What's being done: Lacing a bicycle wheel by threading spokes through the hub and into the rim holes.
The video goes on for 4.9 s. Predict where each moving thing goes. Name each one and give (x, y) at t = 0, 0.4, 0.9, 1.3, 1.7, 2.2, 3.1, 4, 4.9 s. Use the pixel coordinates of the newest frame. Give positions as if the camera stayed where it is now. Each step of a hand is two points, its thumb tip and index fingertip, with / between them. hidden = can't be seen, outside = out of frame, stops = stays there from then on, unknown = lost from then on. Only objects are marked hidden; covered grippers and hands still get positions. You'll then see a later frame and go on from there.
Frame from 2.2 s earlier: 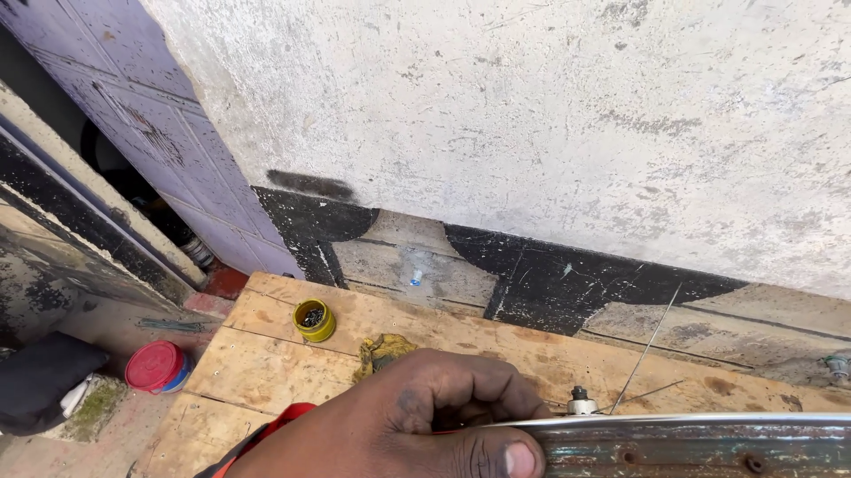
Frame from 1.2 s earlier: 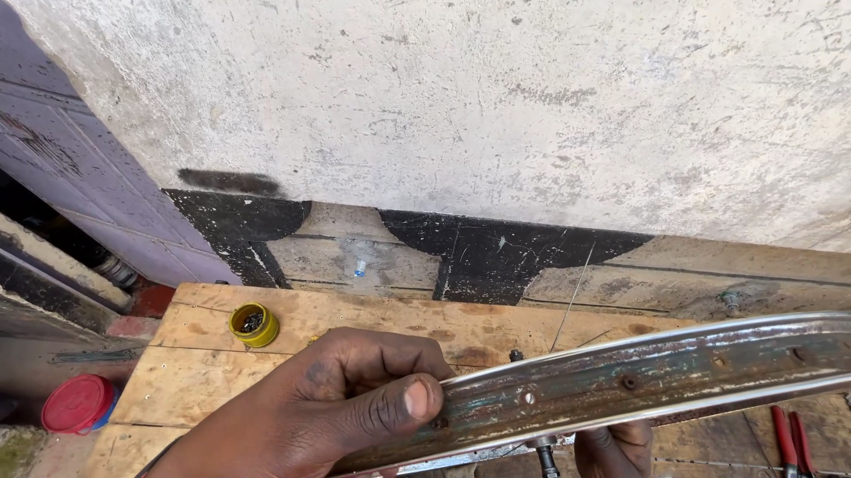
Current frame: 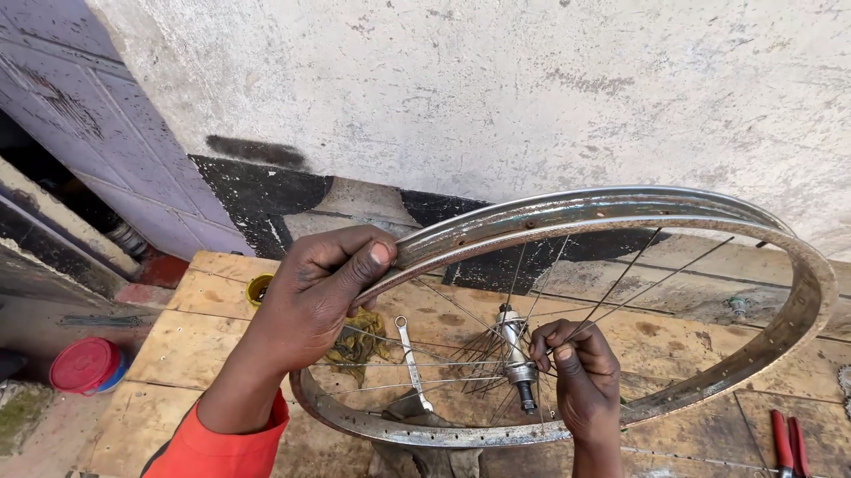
partly laced bicycle wheel with rusty metal rim: (539, 332) (561, 346) (546, 313) (538, 326) (575, 328) (525, 312) (558, 302) (549, 295) (530, 287)
left hand: (386, 245)/(388, 286) (444, 277)/(438, 293) (493, 239)/(412, 271) (647, 245)/(645, 180) (663, 201)/(680, 173) (767, 166)/(762, 171) outside (811, 272)/(808, 253) (434, 196)/(416, 190)
right hand: (559, 345)/(555, 345) (574, 348)/(566, 345) (572, 321)/(563, 323) (545, 320)/(530, 325) (640, 290)/(640, 254) (703, 230)/(690, 213) outside/(810, 228) (669, 413)/(660, 404) (774, 241)/(811, 236)

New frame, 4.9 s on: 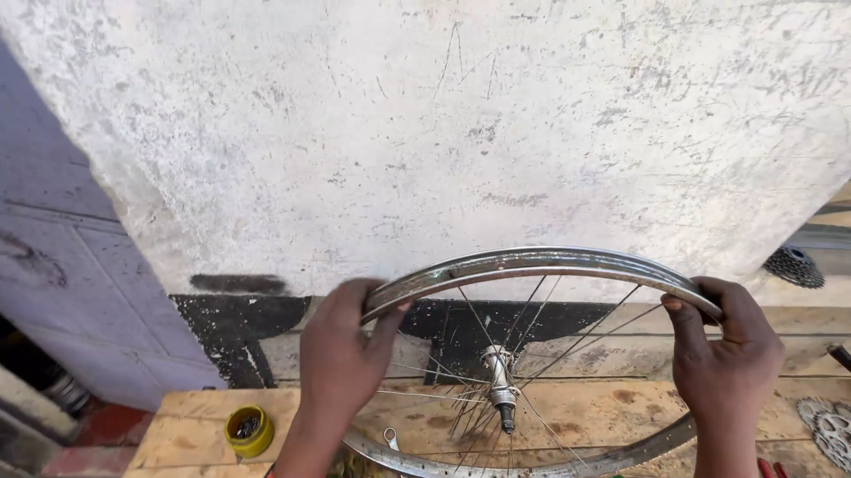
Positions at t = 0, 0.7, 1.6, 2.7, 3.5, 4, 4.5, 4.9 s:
partly laced bicycle wheel with rusty metal rim: (508, 369) (518, 377) (495, 380) (528, 387) (509, 399) (501, 397) (498, 405) (499, 405)
left hand: (416, 308)/(400, 304) (501, 292)/(475, 247) (446, 361)/(456, 366) (518, 384)/(528, 397) (520, 384)/(531, 397) (509, 384)/(521, 397) (505, 404)/(503, 429) (506, 411)/(512, 425)
right hand: (672, 298)/(694, 290) (645, 313)/(693, 285) (671, 395)/(670, 395) (521, 462)/(533, 428) (524, 449)/(524, 437) (514, 449)/(517, 438) (509, 467)/(514, 457) (520, 475)/(514, 461)

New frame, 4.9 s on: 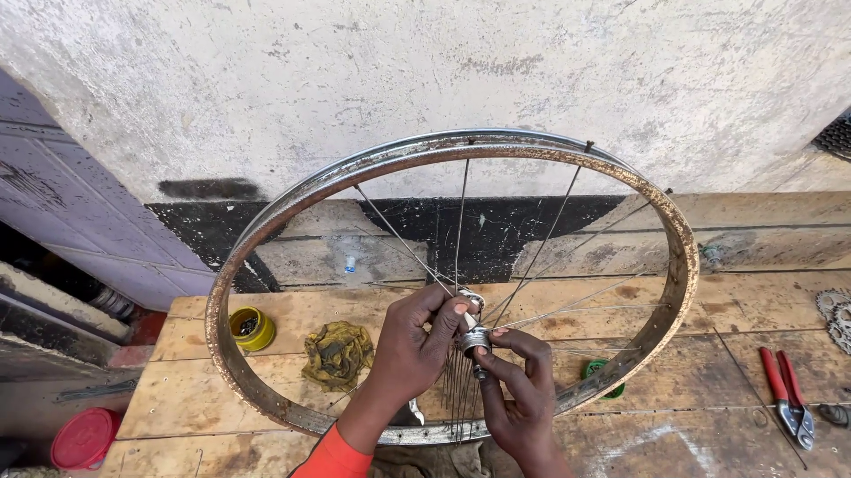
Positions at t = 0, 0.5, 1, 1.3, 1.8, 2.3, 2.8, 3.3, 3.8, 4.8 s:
partly laced bicycle wheel with rusty metal rim: (463, 299) (463, 299) (464, 301) (461, 302) (446, 321) (456, 290) (423, 303) (436, 288) (434, 312) (409, 294)
left hand: (461, 302)/(472, 317) (462, 303)/(474, 315) (460, 306)/(472, 317) (460, 309)/(473, 319) (449, 330)/(468, 328) (409, 296)/(428, 284) (356, 319)/(365, 311) (375, 335)/(382, 328) (453, 353)/(447, 311) (495, 349)/(493, 312)
right hand: (486, 366)/(478, 353) (485, 368)/(479, 353) (485, 370)/(479, 354) (485, 374)/(480, 356) (604, 339)/(605, 348) (648, 259)/(639, 246) (585, 267)/(576, 248) (582, 231)/(567, 211) (586, 282)/(559, 271) (608, 278)/(622, 211)

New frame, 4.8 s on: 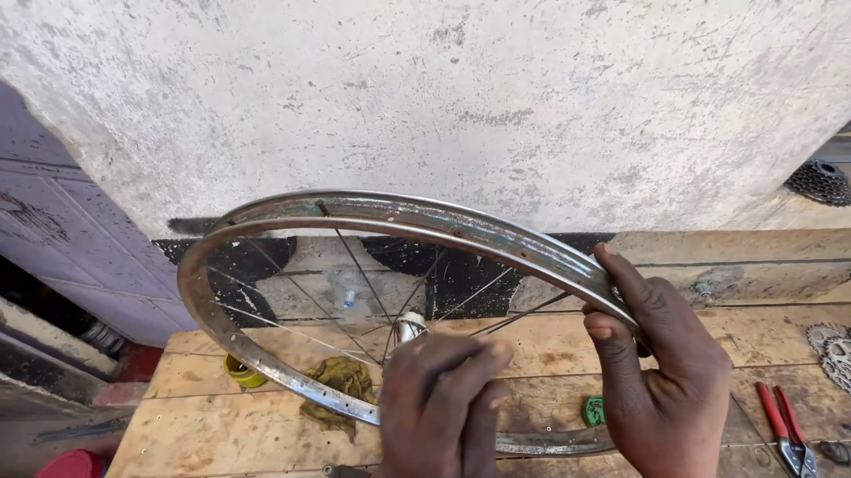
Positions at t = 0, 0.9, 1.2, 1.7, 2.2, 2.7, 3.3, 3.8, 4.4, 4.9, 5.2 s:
partly laced bicycle wheel with rusty metal rim: (412, 329) (410, 336) (405, 337) (410, 324) (415, 314) (436, 325) (457, 325) (443, 330) (447, 343) stops
left hand: (494, 383)/(491, 348) (555, 336)/(552, 331) (548, 329)/(538, 334) (540, 320)/(531, 354) (559, 283)/(562, 276) (588, 310)/(574, 310) (603, 334)/(605, 324) (587, 358)/(593, 361) (597, 371)/(600, 372) stops
right hand: (596, 316)/(607, 254) (582, 367)/(600, 298) (571, 367)/(603, 289) (582, 366)/(603, 310) (602, 330)/(630, 267) (619, 354)/(642, 295) (626, 370)/(638, 289) (638, 360)/(604, 321) (637, 374)/(626, 345) (633, 377)/(616, 348) (648, 383)/(605, 345)

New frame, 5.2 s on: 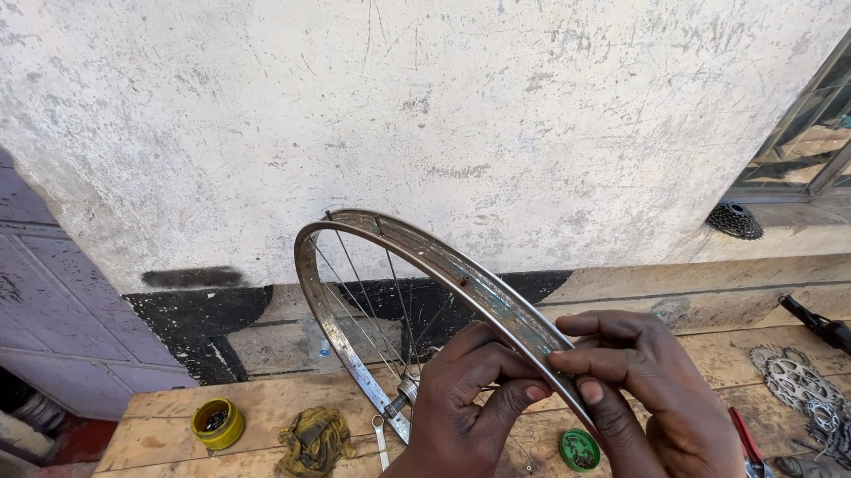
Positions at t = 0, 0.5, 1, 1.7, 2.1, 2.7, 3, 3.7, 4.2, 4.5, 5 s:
partly laced bicycle wheel with rusty metal rim: (415, 365) (415, 367) (414, 370) (418, 367) (423, 364) (425, 366) (430, 362) (426, 362) (419, 365) (430, 355) (430, 353)
left hand: (545, 377)/(549, 379) (545, 380)/(549, 382) (548, 383)/(550, 385) (551, 383)/(555, 384) (551, 383)/(555, 384) (560, 385)/(565, 378) (566, 383)/(567, 377) (552, 387)/(550, 381) (553, 372)/(555, 369) (551, 375)/(555, 361) (563, 367)/(550, 364)
right hand: (586, 385)/(552, 360) (578, 388)/(561, 366) (588, 389)/(559, 372) (584, 392)/(572, 375) (585, 393)/(569, 376) (579, 395)/(565, 372) (586, 387)/(563, 365) (592, 382)/(582, 371) (599, 371)/(607, 357) (595, 370)/(603, 361) (598, 368)/(592, 354)

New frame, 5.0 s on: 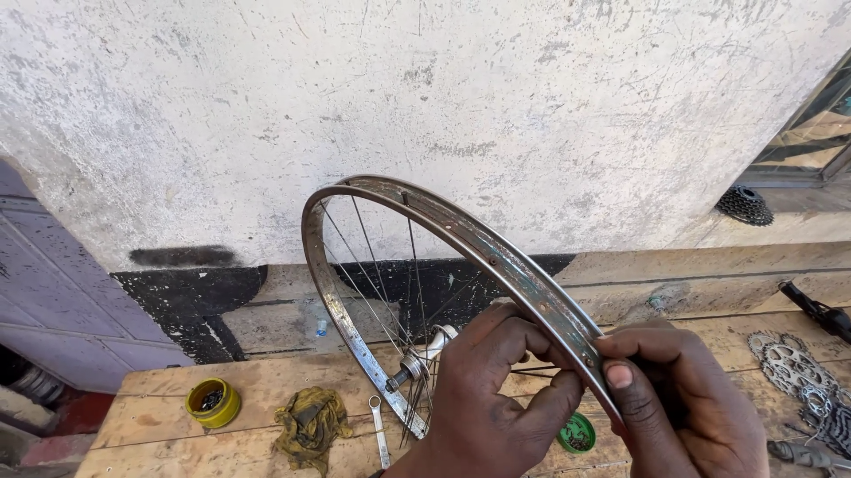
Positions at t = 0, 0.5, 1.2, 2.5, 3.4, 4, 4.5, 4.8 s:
partly laced bicycle wheel with rusty metal rim: (432, 345) (423, 353) (428, 354) (425, 344) (429, 354) (420, 359) (423, 331) (437, 331)
left hand: (577, 366)/(564, 363) (578, 372)/(573, 371) (591, 392)/(573, 374) (560, 386)/(556, 346) (467, 362)/(470, 328) (449, 320)/(461, 328) (549, 291)/(555, 277) (619, 315)/(611, 303)
right hand: (612, 364)/(606, 350) (600, 370)/(587, 356) (596, 383)/(573, 362) (595, 358)/(592, 353) (649, 368)/(656, 367) (662, 388)/(665, 388) (678, 397)/(673, 394) (638, 390)/(640, 386)

